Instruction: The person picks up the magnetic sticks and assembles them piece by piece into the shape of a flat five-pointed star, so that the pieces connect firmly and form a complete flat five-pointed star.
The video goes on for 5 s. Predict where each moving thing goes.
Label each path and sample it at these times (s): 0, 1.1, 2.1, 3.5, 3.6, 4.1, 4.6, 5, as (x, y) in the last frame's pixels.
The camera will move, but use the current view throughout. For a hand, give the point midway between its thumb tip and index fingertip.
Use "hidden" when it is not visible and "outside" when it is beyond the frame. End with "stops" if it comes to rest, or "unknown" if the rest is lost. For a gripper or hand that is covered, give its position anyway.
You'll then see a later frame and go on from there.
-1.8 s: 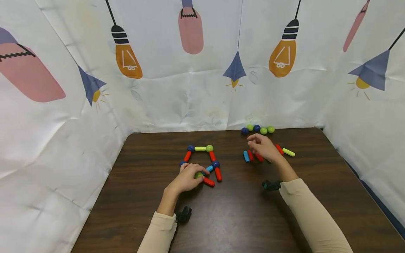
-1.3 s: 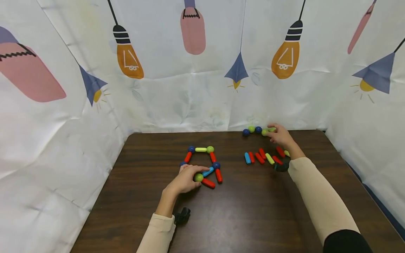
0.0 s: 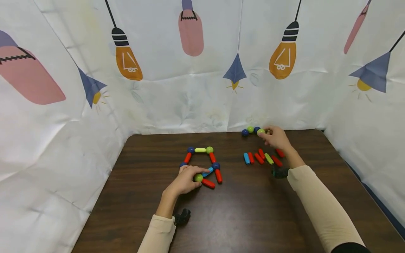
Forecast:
green ball: (261, 133) (222, 187) (220, 186) (216, 194) (213, 194) (197, 194) (195, 192) (192, 189)
right hand: (255, 134) (215, 190) (214, 189) (214, 171) (213, 172) (210, 175) (250, 155) (287, 151)

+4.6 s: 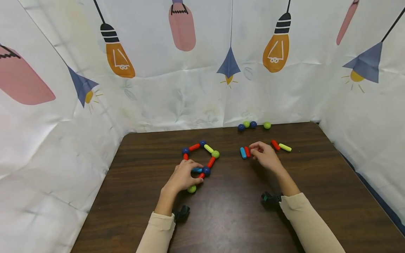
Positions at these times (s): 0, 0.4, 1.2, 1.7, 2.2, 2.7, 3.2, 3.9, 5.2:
yellow-green magnetic stick: (285, 147) (285, 147) (287, 142) (233, 163) (213, 172) stops
red magnetic stick: (273, 155) (273, 155) (273, 155) (273, 155) (273, 155) (273, 155) (273, 155) (273, 155) (266, 147)
right hand: (246, 150) (282, 145) (285, 146) (232, 166) (211, 175) (223, 166) (270, 146) (274, 149) (263, 150)

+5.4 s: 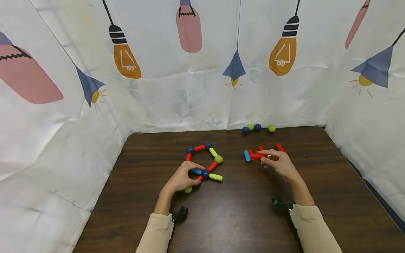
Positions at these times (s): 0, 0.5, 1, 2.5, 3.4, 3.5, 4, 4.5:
red magnetic stick: (258, 156) (238, 163) (228, 162) (224, 166) stops
right hand: (256, 157) (234, 163) (224, 162) (220, 170) (215, 181) (215, 180) (238, 153) (267, 126)

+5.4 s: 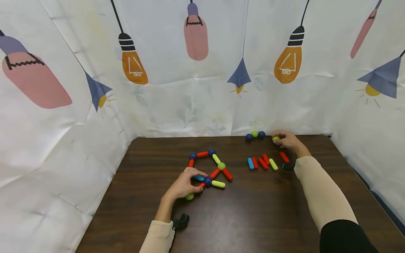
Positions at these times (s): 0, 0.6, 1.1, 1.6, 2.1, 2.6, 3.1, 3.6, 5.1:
green ball: (189, 196) (190, 196) (190, 195) (190, 196) (190, 195) (190, 195) (190, 195) (187, 195) (176, 178)
yellow-green magnetic stick: (218, 184) (218, 184) (219, 184) (219, 183) (219, 184) (219, 183) (219, 183) (216, 183) (205, 187)
red magnetic stick: (227, 174) (227, 174) (228, 174) (227, 174) (227, 174) (225, 175) (225, 174) (223, 175) (215, 186)
green ball: (276, 140) (270, 140) (244, 173) (235, 182) (233, 183) (230, 185) (230, 185) (227, 186) (211, 197)
left hand: (199, 185) (199, 184) (199, 184) (199, 184) (199, 184) (199, 184) (200, 184) (196, 184) (209, 183)
right hand: (269, 139) (262, 141) (236, 174) (227, 183) (227, 183) (226, 186) (226, 185) (237, 175) (273, 161)

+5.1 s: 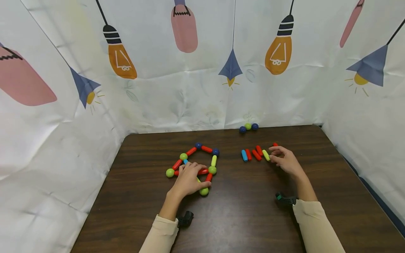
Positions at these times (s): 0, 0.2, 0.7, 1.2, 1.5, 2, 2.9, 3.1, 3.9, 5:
green ball: (170, 173) (169, 171) (170, 167) (170, 167) (170, 167) (170, 167) (170, 165) (170, 165) hidden (170, 165)
green ball: (204, 190) (200, 192) (196, 192) (197, 193) (196, 193) (196, 193) (194, 193) (193, 192) hidden (193, 193)
yellow-green magnetic stick: (266, 155) (266, 155) (267, 155) (264, 155) (240, 170) (223, 176) (220, 177) (219, 177) hidden (219, 178)
red magnetic stick: (275, 145) (275, 145) (275, 145) (275, 145) (275, 145) (275, 145) (275, 145) (275, 145) (277, 148) (264, 148)
right hand: (265, 153) (263, 153) (263, 156) (261, 157) (236, 172) (218, 178) (233, 160) (252, 150) (273, 145) (259, 148)

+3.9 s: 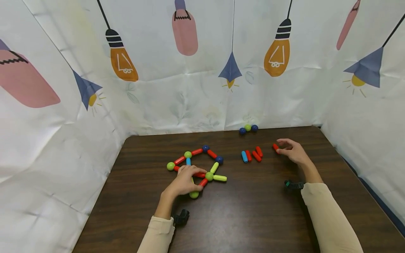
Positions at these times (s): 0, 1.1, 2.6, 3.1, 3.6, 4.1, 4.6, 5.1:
red magnetic stick: (277, 148) (263, 148) (225, 166) stops
right hand: (273, 145) (259, 148) (221, 167) (222, 172) (219, 181) (232, 153) (250, 129) (248, 126)

